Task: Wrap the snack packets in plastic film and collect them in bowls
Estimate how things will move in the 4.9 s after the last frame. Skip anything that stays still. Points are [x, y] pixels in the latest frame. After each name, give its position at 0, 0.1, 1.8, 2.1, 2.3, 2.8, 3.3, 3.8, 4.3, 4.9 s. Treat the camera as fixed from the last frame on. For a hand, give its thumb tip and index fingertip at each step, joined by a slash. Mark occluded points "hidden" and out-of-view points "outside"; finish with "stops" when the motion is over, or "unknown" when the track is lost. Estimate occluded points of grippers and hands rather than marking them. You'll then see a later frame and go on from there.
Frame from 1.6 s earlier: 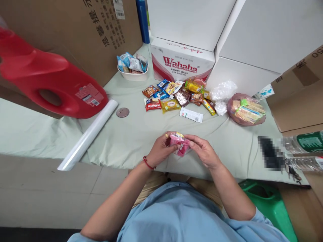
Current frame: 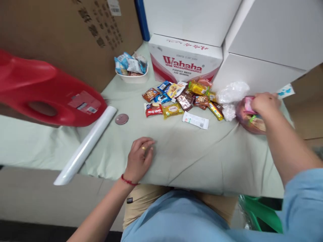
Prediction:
white square bowl: [132, 74] [132, 74] [164, 84] [130, 123] [131, 149] [110, 143] stops
clear plastic film sheet: [229, 112] [229, 112] [229, 112] [229, 112] [229, 112] [229, 112] [230, 112] [205, 133] [197, 141] [197, 142]
left hand: [150, 147]/[155, 142] [147, 140]/[151, 135] [149, 100]/[146, 101] [125, 153]/[122, 149] [125, 179]/[130, 174] unknown
right hand: [251, 97]/[255, 103] [254, 93]/[259, 95] [241, 158]/[237, 153] [241, 158]/[237, 153] [241, 158]/[238, 153] [240, 156]/[236, 152] [229, 115]/[228, 112] [206, 138]/[208, 134] [202, 143]/[201, 138] [203, 140]/[202, 138]

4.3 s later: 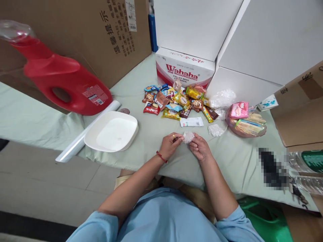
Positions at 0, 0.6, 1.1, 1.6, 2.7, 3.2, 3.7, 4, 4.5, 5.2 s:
clear plastic film sheet: [188, 137] [187, 138] [182, 139] [185, 135] [181, 139] [175, 140] [173, 145] [169, 151] [176, 147] [175, 149]
left hand: [183, 138]/[183, 139] [182, 138]/[183, 138] [177, 134]/[175, 134] [180, 140]/[177, 133] [162, 144]/[163, 147] [161, 139]/[159, 148] [160, 144]/[163, 137] [153, 149]/[158, 140] [168, 140]/[167, 144] [160, 143]/[161, 144]
right hand: [191, 138]/[191, 135] [192, 136]/[193, 135] [185, 139]/[187, 134] [191, 135]/[192, 134] [197, 134]/[194, 134] [181, 139]/[182, 139] [185, 154]/[182, 151] [188, 158]/[182, 156] [192, 161]/[185, 158] [180, 149]/[183, 146]

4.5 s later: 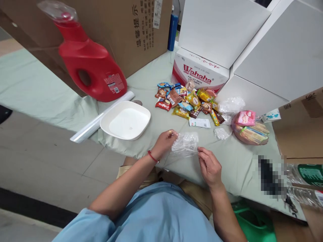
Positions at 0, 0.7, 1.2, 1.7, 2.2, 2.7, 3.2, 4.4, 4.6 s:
clear plastic film sheet: [185, 144] [182, 145] [183, 156] [183, 167] [186, 161] [198, 146] [195, 145] [185, 148] [183, 150]
left hand: [179, 135]/[177, 139] [171, 137]/[171, 139] [183, 143]/[185, 146] [180, 150]/[178, 150] [176, 145]/[179, 138] [175, 127]/[173, 129] [192, 155]/[188, 150] [171, 152]/[169, 155] [167, 158]/[171, 157]
right hand: [201, 158]/[194, 155] [189, 146]/[191, 144] [185, 155]/[182, 153] [200, 158]/[197, 158] [203, 157]/[201, 157] [209, 152]/[208, 151] [208, 150]/[207, 147] [198, 155]/[200, 146] [191, 143]/[191, 140]

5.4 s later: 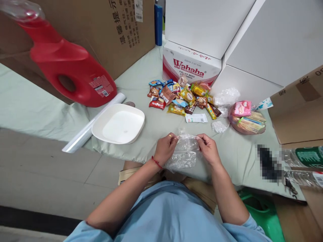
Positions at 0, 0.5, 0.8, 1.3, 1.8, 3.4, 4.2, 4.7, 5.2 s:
clear plastic film sheet: [184, 151] [184, 152] [187, 158] [187, 149] [188, 152] [188, 148] [184, 146] stops
dark brown snack bar packet: [190, 108] [190, 108] [190, 108] [190, 108] [190, 108] [190, 108] [191, 108] [188, 126] [184, 140]
left hand: [176, 136]/[174, 143] [173, 137]/[167, 145] [180, 145]/[172, 154] [165, 132]/[169, 147] [171, 142]/[177, 139] [175, 137]/[176, 130] unknown
right hand: [196, 137]/[195, 140] [194, 143]/[195, 137] [190, 138]/[188, 140] [204, 134]/[203, 138] [201, 130]/[200, 135] [160, 187]/[156, 179] [190, 105]/[193, 108] [193, 133]/[190, 127] [185, 146]/[179, 139]

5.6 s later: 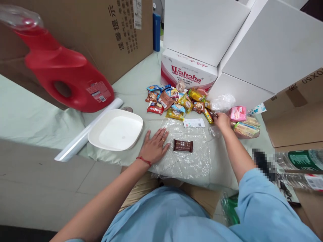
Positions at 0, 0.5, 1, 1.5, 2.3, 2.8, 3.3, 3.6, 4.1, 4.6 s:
clear plastic film sheet: [183, 151] [183, 151] [183, 151] [183, 151] [183, 151] [183, 151] [183, 151] [183, 151] [182, 149] [181, 140]
dark brown snack bar packet: [213, 116] [216, 116] [184, 144] [185, 144] [182, 144] [182, 144] [181, 144] [180, 146] [183, 145] [183, 145]
left hand: [169, 143]/[170, 132] [169, 143]/[170, 132] [169, 143]/[170, 132] [169, 144]/[170, 132] [169, 143]/[169, 132] [169, 143]/[170, 133] [168, 144]/[170, 132] [168, 143]/[169, 131] [150, 165]/[166, 158] [158, 144]/[158, 146]
right hand: [215, 117]/[216, 115] [217, 121]/[221, 119] [190, 150]/[186, 140] [197, 143]/[186, 135] [181, 151]/[178, 140] [181, 150]/[177, 136] [181, 150]/[176, 140] [182, 152]/[179, 141] [200, 177]/[196, 166] [203, 146]/[200, 148]

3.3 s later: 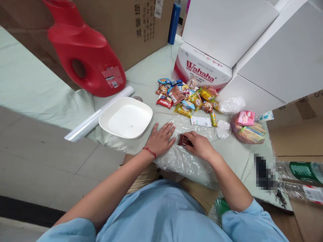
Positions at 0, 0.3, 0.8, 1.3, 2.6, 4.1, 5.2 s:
clear plastic film sheet: [186, 149] [186, 149] [186, 146] [187, 137] [185, 138] [192, 140] [184, 136]
dark brown snack bar packet: [187, 142] [187, 142] [187, 142] [187, 142] [187, 142] [192, 140] [185, 136]
left hand: [175, 138]/[177, 128] [175, 138]/[176, 126] [155, 157]/[172, 152] [166, 137]/[165, 139] [182, 145]/[187, 139] [188, 148]/[191, 139] [168, 148]/[174, 148]
right hand: [187, 146]/[182, 135] [188, 148]/[186, 137] [203, 174]/[200, 164] [210, 145]/[206, 146] [190, 129]/[189, 130] [205, 140]/[207, 134] [179, 140]/[181, 133]

